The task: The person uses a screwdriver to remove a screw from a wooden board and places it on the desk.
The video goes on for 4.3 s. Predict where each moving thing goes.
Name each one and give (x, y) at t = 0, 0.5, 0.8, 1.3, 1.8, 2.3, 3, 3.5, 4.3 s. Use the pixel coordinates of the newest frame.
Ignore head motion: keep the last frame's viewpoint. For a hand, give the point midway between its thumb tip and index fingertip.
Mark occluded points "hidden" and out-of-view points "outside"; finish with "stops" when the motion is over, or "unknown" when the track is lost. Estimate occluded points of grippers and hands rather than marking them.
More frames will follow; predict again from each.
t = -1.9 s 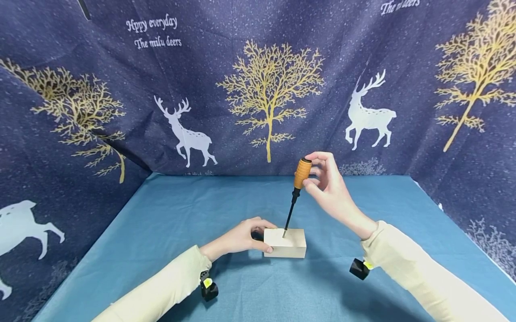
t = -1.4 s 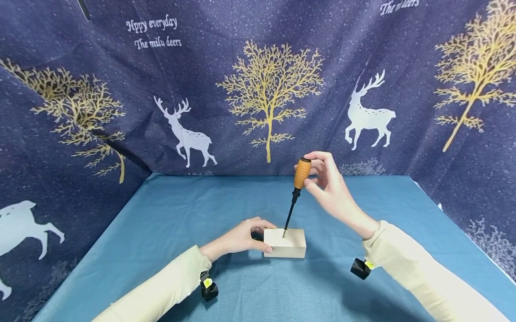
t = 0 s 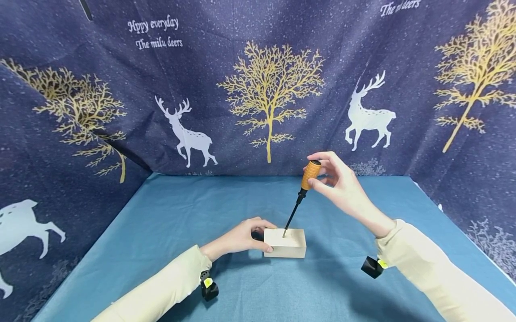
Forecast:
screwdriver with orange handle: (303, 191) (303, 191) (303, 192) (304, 191) (308, 190) (320, 193) (333, 200) (343, 206) (344, 217)
right hand: (308, 169) (308, 167) (311, 168) (312, 167) (316, 167) (334, 178) (352, 195) (363, 205) (361, 217)

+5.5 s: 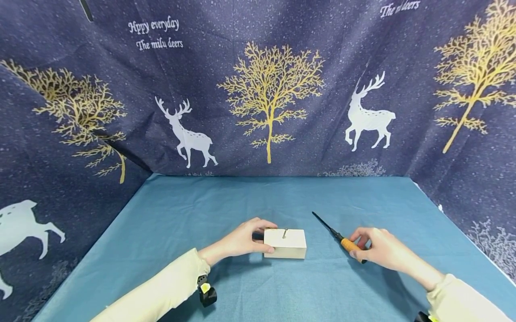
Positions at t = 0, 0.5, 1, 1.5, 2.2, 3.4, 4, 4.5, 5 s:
left hand: (275, 239) (280, 226) (287, 231) (288, 234) (289, 234) (287, 234) (286, 232) stops
right hand: (349, 250) (347, 253) (348, 248) (349, 243) (348, 244) (343, 240) (338, 239) stops

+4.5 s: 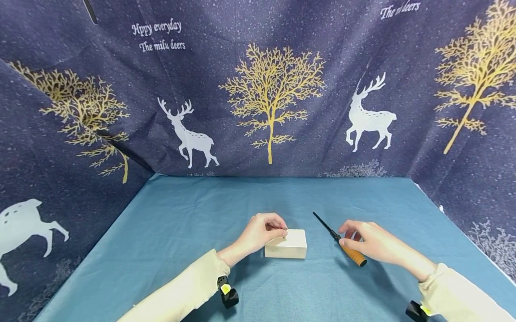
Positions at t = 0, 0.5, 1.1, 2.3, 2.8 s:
small metal screw: (285, 235) (284, 233) (276, 230) (237, 236) (233, 234)
left hand: (286, 232) (285, 229) (278, 225) (238, 232) (232, 235)
right hand: (337, 240) (337, 240) (337, 239) (341, 219) (342, 217)

